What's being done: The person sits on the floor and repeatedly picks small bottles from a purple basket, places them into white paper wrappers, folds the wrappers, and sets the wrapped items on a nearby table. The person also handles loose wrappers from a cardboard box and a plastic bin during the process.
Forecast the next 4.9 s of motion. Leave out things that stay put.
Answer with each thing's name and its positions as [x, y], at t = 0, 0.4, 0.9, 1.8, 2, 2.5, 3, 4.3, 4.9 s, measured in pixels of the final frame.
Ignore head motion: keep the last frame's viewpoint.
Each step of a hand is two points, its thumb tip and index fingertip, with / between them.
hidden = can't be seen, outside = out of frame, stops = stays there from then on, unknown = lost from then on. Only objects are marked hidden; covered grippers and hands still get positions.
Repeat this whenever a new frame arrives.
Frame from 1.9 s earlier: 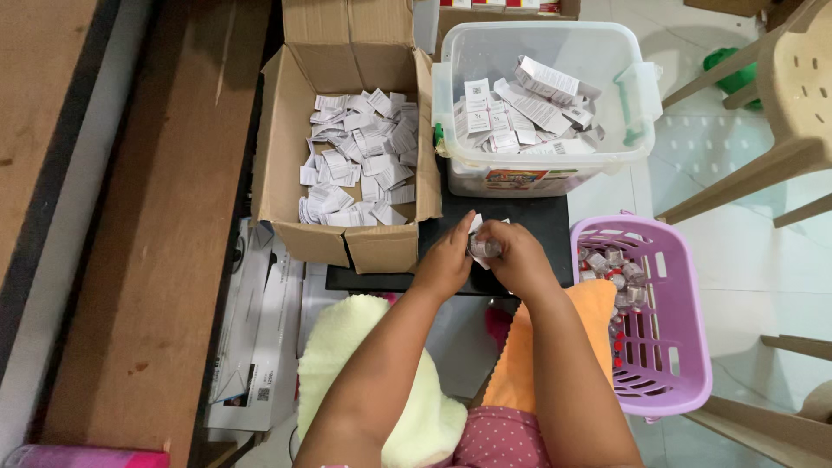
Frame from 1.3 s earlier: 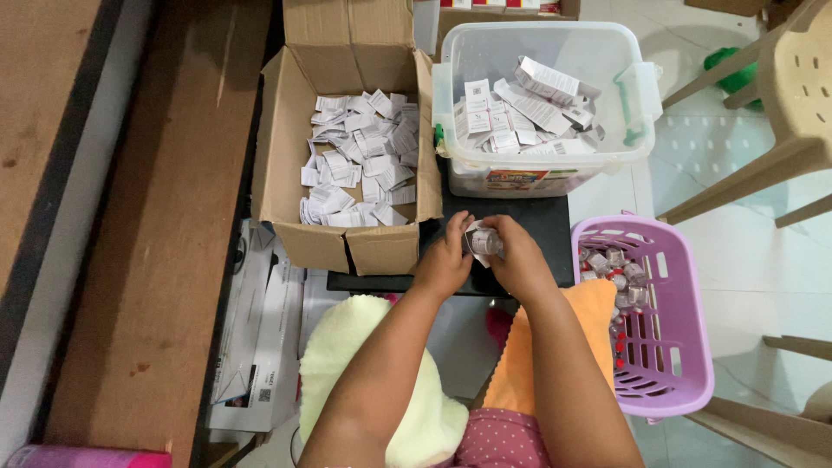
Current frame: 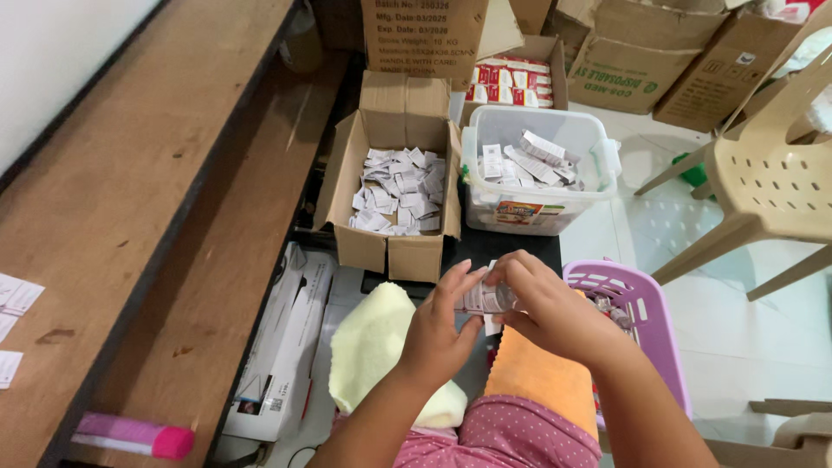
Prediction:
small clear bottle with red cap: [494, 298] [477, 301] hidden hidden hidden hidden hidden [480, 320] [487, 322]
white printed paper carton: [474, 299] [458, 307] [456, 304] [479, 312] [476, 308] [467, 305] [464, 304] [484, 310] [475, 310]
left hand: [480, 319]/[464, 265] [471, 326]/[443, 266] [479, 327]/[436, 274] [494, 332]/[462, 291] [491, 329]/[465, 292] [483, 321]/[460, 291] [474, 326]/[456, 299] [474, 339]/[472, 311] [475, 336]/[486, 308]
right hand: [499, 321]/[498, 288] [491, 323]/[478, 287] [468, 334]/[463, 283] [491, 322]/[499, 293] [489, 316]/[496, 305] [483, 315]/[488, 304] [471, 316]/[486, 290] [513, 327]/[504, 324] [485, 334]/[495, 310]

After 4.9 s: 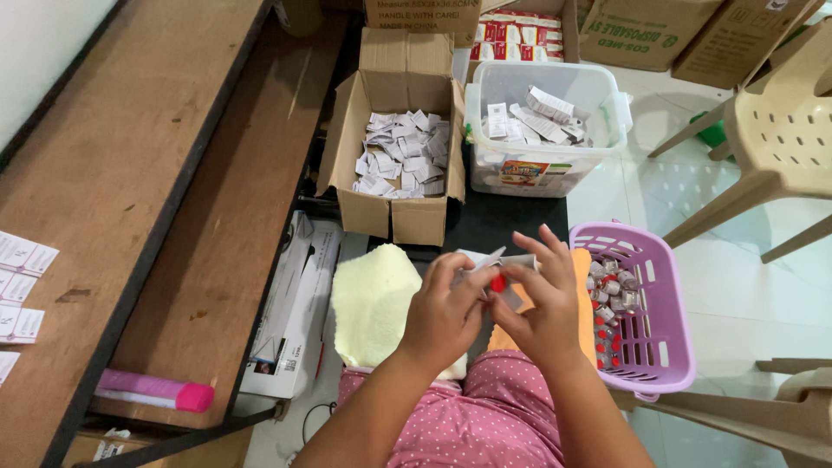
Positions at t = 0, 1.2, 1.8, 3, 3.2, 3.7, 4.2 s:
small clear bottle with red cap: [495, 282] [512, 289] [510, 275] hidden hidden hidden hidden
white printed paper carton: [484, 270] [476, 273] [494, 276] [480, 285] [485, 280] [461, 264] [457, 264]
left hand: [483, 296]/[494, 267] [480, 295]/[470, 250] [499, 301]/[475, 265] [503, 305]/[462, 258] [501, 301]/[466, 266] [476, 287]/[438, 262] [470, 290]/[438, 269]
right hand: [493, 294]/[504, 270] [509, 311]/[522, 271] [512, 293]/[518, 258] [496, 294]/[501, 271] [505, 285]/[520, 256] [480, 292]/[482, 265] [468, 301]/[475, 282]

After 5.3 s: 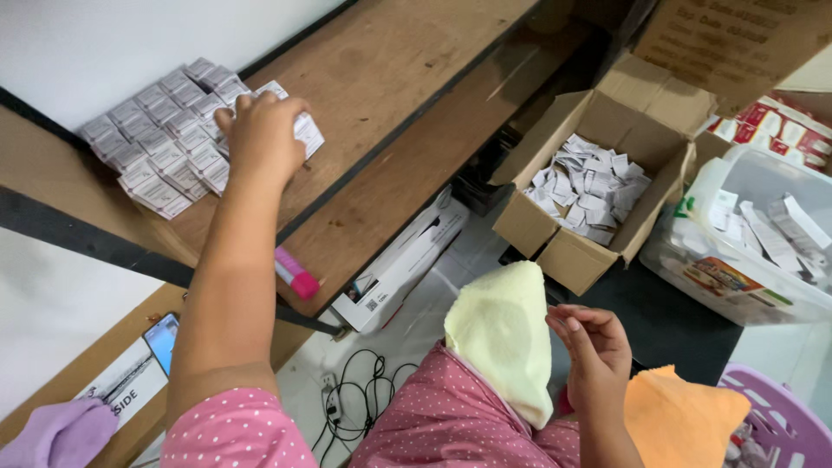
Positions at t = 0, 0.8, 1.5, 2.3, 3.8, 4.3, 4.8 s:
small clear bottle with red cap: hidden hidden hidden [661, 322] [646, 289] [646, 289] [620, 295]
small folded white leaflet: hidden hidden hidden hidden [606, 244] [598, 272] [604, 270]
white printed paper carton: [722, 211] [722, 211] [722, 211] [722, 211] [758, 277] [668, 321] [678, 328]
left hand: [292, 144]/[307, 115] [593, 328]/[606, 307] [667, 402]/[672, 392] [557, 242]/[556, 228] [601, 249]/[600, 235] [593, 276]/[596, 260] [598, 271]/[599, 262]
right hand: [572, 323]/[577, 317] [719, 415]/[711, 412] [618, 459]/[616, 458] [661, 328]/[671, 323] [761, 311]/[768, 289] [646, 324]/[690, 320] [610, 302]/[623, 295]

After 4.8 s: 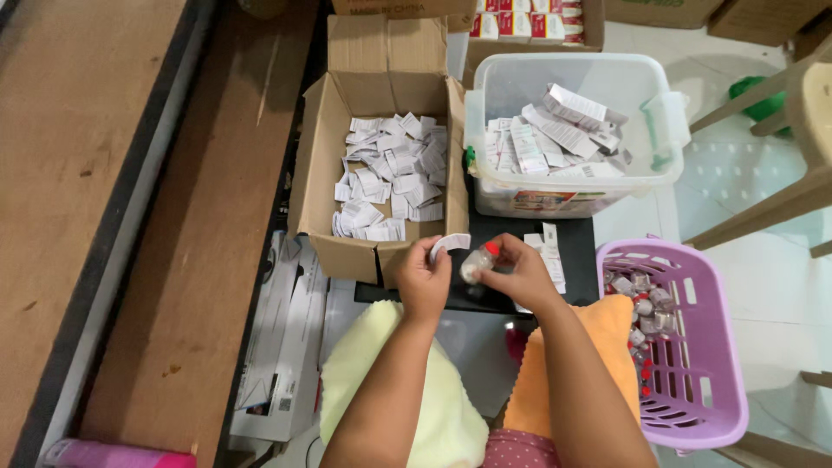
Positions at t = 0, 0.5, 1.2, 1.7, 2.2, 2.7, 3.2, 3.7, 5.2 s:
small clear bottle with red cap: [478, 261] [483, 248] [478, 239] [488, 241] [589, 220] [592, 221] [551, 230] [538, 272] [549, 246]
small folded white leaflet: [450, 244] [467, 253] [474, 248] [473, 245] [576, 223] [579, 222] [537, 234] [521, 275] [533, 251]
white printed paper carton: [547, 260] [547, 260] [547, 260] [547, 260] [547, 260] [533, 248] [497, 239] [490, 241] [488, 237]
left hand: [445, 249]/[441, 239] [487, 270]/[472, 238] [470, 254]/[467, 228] [479, 258]/[476, 232] [541, 293]/[502, 245] [526, 259]/[508, 214] [511, 263]/[484, 229] [506, 265]/[480, 228] [494, 257]/[500, 248]
right hand: [476, 270]/[485, 252] [483, 263]/[493, 243] [496, 248]/[493, 233] [478, 258]/[487, 241] [585, 225]/[593, 221] [595, 226]/[593, 219] [559, 248]/[552, 214] [539, 302]/[548, 253] [553, 263]/[555, 229]

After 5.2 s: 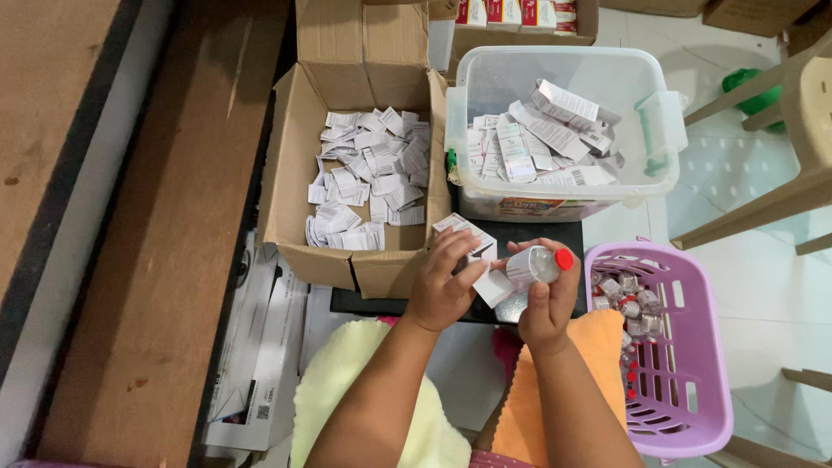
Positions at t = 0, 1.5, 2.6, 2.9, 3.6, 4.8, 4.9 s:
small clear bottle with red cap: [538, 265] [527, 301] [517, 271] [517, 251] [532, 244] [497, 238] [497, 236]
small folded white leaflet: [520, 268] [510, 297] [500, 266] [504, 245] [516, 245] hidden hidden
white printed paper carton: [471, 252] [469, 247] [450, 229] [462, 229] [489, 244] [495, 239] [496, 237]
left hand: [479, 270]/[484, 262] [485, 280]/[481, 287] [428, 236]/[406, 205] [446, 243]/[428, 213] [474, 258]/[460, 229] [487, 264]/[475, 234] [489, 263]/[476, 223]
right hand: [542, 283]/[545, 242] [522, 328]/[543, 277] [505, 289]/[535, 252] [503, 265]/[533, 233] [514, 258]/[537, 229] [487, 263]/[510, 235] [490, 259]/[519, 228]

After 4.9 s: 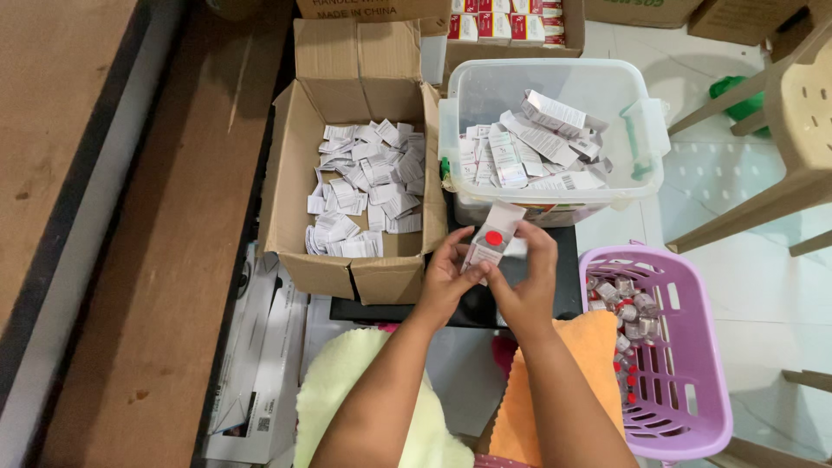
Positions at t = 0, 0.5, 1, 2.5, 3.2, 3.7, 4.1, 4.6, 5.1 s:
white printed paper carton: [490, 241] [492, 256] [490, 259] outside hidden hidden hidden hidden hidden
white printed paper carton: [555, 112] [555, 112] [555, 112] [555, 112] [555, 112] [569, 97] [591, 106] [466, 269] [463, 268]
left hand: [484, 267]/[471, 228] [493, 280]/[488, 240] [493, 282]/[471, 230] outside [357, 317]/[335, 285] [502, 310]/[502, 308] [479, 296]/[471, 277] [478, 294]/[447, 251] [459, 269]/[444, 241]
right hand: [485, 263]/[512, 232] [519, 249]/[515, 244] [514, 251]/[513, 240] [381, 398]/[371, 393] [447, 343]/[449, 335] [583, 117]/[598, 78] [594, 141]/[603, 125] [478, 288]/[474, 271] [497, 267]/[483, 256]

